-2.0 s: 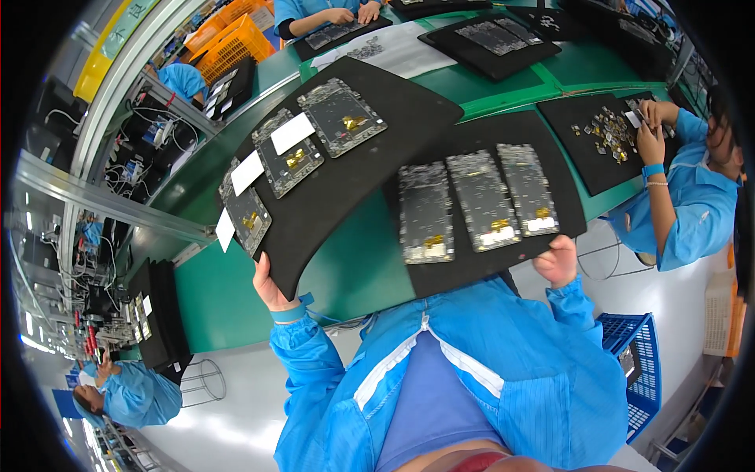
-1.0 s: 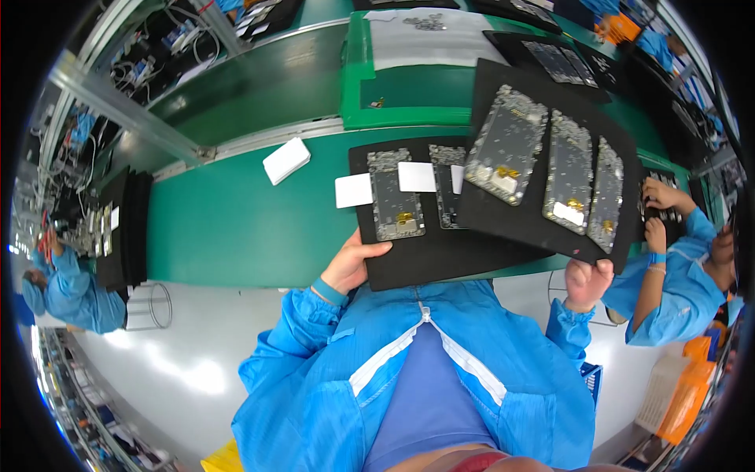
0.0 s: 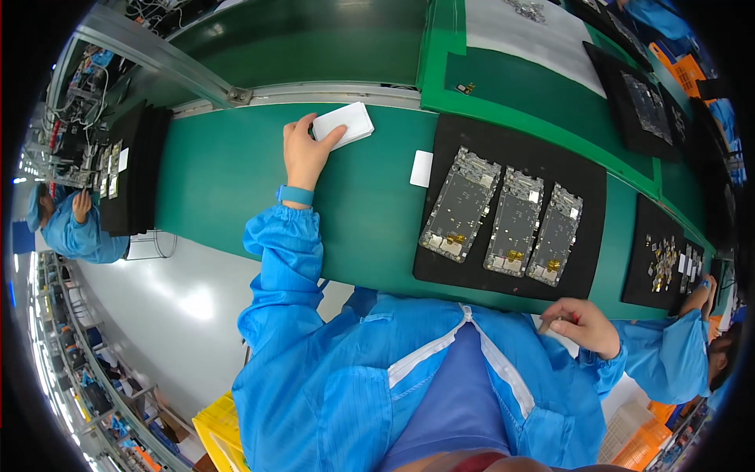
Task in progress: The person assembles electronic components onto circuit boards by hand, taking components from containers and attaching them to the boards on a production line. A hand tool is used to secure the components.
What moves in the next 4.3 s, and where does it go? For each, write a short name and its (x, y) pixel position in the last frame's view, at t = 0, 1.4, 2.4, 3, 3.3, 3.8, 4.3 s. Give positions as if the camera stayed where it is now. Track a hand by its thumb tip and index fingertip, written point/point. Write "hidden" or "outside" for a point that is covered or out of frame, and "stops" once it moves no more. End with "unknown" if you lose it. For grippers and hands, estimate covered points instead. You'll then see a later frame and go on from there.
white card: (342, 124) (420, 198) stops
white card: hidden hidden (346, 113) (484, 205) (483, 210) (483, 199) (483, 199)
white card: hidden hidden hidden (349, 127) (349, 127) (329, 130) (472, 153)
left hand: (344, 129)/(314, 116) (421, 198)/(411, 173) (324, 113)/(318, 106) (472, 190)/(469, 169) (483, 204)/(482, 183) (330, 131)/(299, 121) (446, 160)/(436, 135)
right hand: (549, 326)/(544, 321) (469, 187)/(465, 152) (516, 203)/(517, 168) (525, 205)/(530, 163) (518, 201)/(520, 163) (552, 207)/(562, 172) (564, 217)/(569, 188)

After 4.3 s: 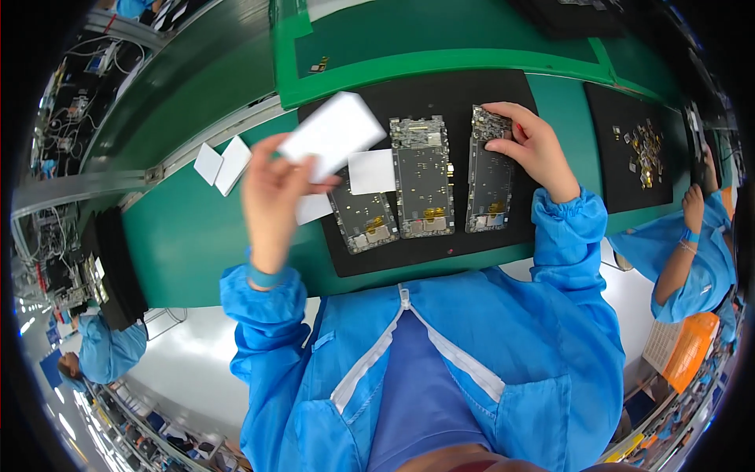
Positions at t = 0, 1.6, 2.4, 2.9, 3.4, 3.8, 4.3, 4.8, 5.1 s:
white card: (333, 136) (441, 161) stops
left hand: (309, 158)/(294, 135) (289, 181)/(262, 154) (288, 205)/(281, 194) (297, 209)/(289, 193) (298, 209)/(292, 195) (300, 211)/(292, 197) (299, 215)/(291, 203) stops
right hand: (490, 148)/(485, 112) (551, 133)/(554, 125) (556, 29)/(554, 27) (571, 28)/(577, 33) (572, 23)/(557, 24) outside/(559, 7) outside/(577, 7) (563, 7)/(564, 1) outside

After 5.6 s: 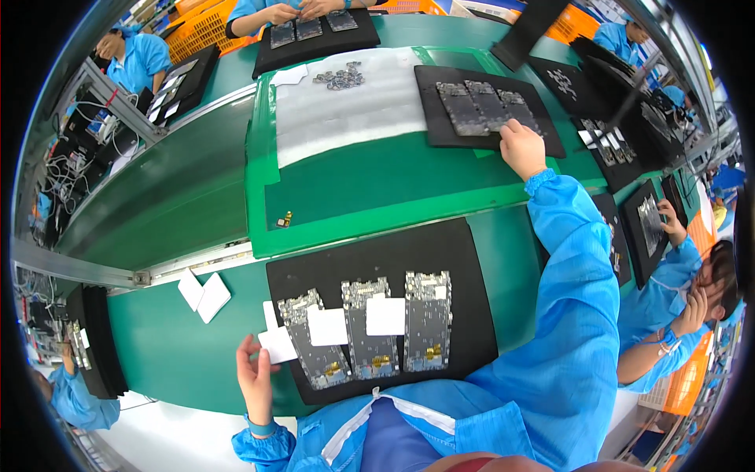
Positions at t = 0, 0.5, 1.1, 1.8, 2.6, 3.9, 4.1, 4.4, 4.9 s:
black foam tray with circuit boards: (486, 110) (506, 122) (517, 145) (504, 156) (378, 315) (377, 301) stops
small component with gold flex cable: (284, 219) (284, 219) (284, 219) (284, 219) (284, 219) hidden hidden hidden (299, 321)
left hand: (262, 352)/(251, 335) (263, 367)/(258, 352) (255, 361)/(253, 346) (252, 371)/(251, 355) (300, 387)/(287, 353) (277, 213)/(276, 210) (274, 210)/(272, 206) (271, 208)/(269, 207) (305, 322)/(298, 309)
right hand: (505, 139)/(504, 135) (507, 147)/(502, 136) (529, 193)/(537, 190) (565, 211)/(564, 209) (512, 327)/(488, 299) (553, 296)/(554, 291) (574, 278)/(575, 275) (564, 245)/(568, 243) (569, 239)/(574, 238)

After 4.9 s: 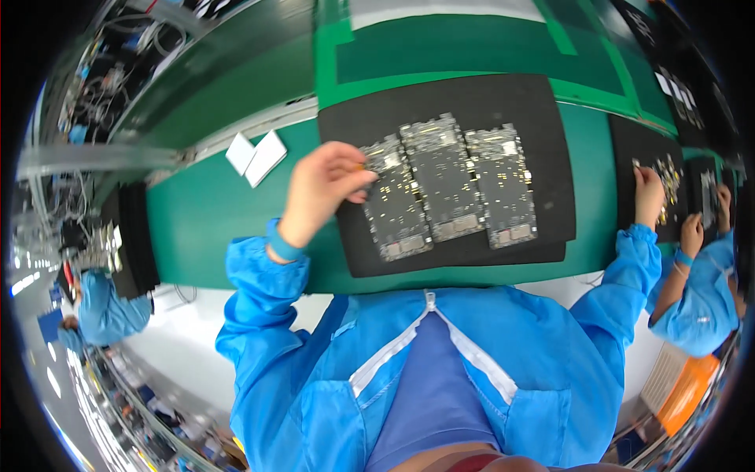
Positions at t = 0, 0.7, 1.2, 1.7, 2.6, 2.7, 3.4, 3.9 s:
small component with gold flex cable: (363, 169) (404, 215) (406, 211) (408, 207) (409, 221) (409, 223) (409, 228) (407, 229)
small component with gold flex cable: hidden hidden (445, 208) (458, 210) (462, 220) (461, 219) (463, 223) hidden
small red hand tool: hidden hidden (493, 236) (479, 196) (483, 226) (485, 223) (478, 226) hidden
left hand: (370, 173)/(363, 160) (397, 213)/(390, 194) (439, 212)/(445, 197) (409, 215)/(408, 194) (413, 261)/(404, 219) (414, 261)/(404, 222) (417, 259)/(403, 227) (418, 259)/(398, 228)
right hand: (637, 168)/(640, 170) (645, 161)/(649, 161) (481, 211)/(461, 198) (463, 206)/(465, 200) (480, 219)/(470, 212) (478, 225)/(470, 211) (471, 245)/(464, 221) (426, 227)/(418, 219)

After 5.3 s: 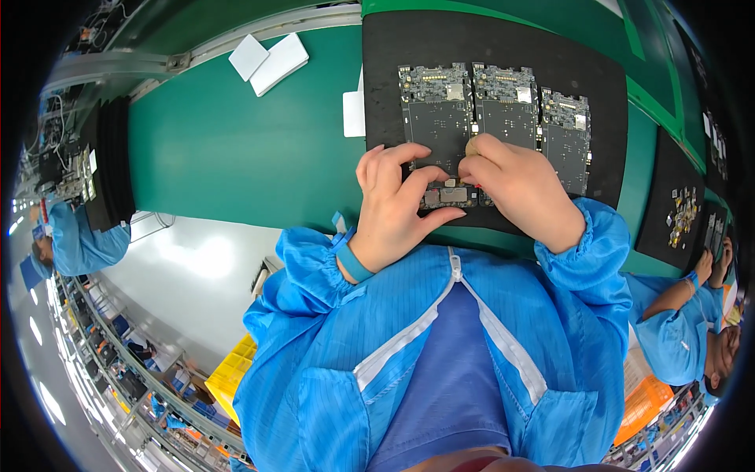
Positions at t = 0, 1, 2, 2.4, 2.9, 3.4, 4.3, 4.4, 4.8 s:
small component with gold flex cable: hidden hidden hidden hidden hidden (670, 206) (566, 195) stops
small red hand tool: (478, 185) (466, 176) (521, 172) hidden hidden hidden hidden hidden (581, 206)
left hand: (453, 213)/(442, 177) (451, 216)/(445, 160) (505, 215)/(513, 147) (502, 205)/(508, 140) (489, 205)/(505, 145) (490, 195)/(508, 148) (531, 227)/(557, 182) (532, 228)/(559, 188) (534, 226)/(553, 197)
right hand: (481, 184)/(478, 175) (492, 187)/(483, 171) (536, 172)/(534, 167) (538, 192)/(526, 183) (672, 213)/(672, 213) (662, 201)/(663, 205) (563, 197)/(568, 189) (562, 200)/(567, 191) (566, 205)/(572, 194)

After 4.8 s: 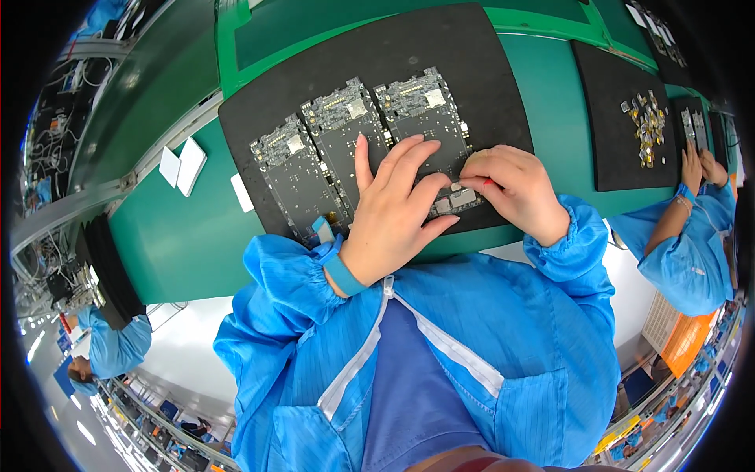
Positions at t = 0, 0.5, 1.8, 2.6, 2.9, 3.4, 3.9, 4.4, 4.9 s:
small component with gold flex cable: hidden hidden hidden (633, 135) (636, 131) (467, 197) (453, 171) (452, 174) hidden
small red hand tool: (487, 182) (479, 173) (604, 135) hidden hidden (476, 189) (492, 171) (478, 159) (458, 169)
left hand: (445, 222)/(446, 188) (445, 220)/(448, 162) (434, 213)/(436, 145) (424, 209)/(425, 168) (418, 208)/(419, 170) (455, 204)/(451, 185) (443, 178)/(441, 163) (433, 217)/(435, 165) (435, 217)/(435, 161)
right hand: (471, 186)/(468, 175) (494, 175)/(485, 163) (605, 143)/(604, 137) (632, 136)/(634, 136) (634, 131)/(632, 131) (466, 212)/(462, 198) (458, 177)/(459, 169) stops

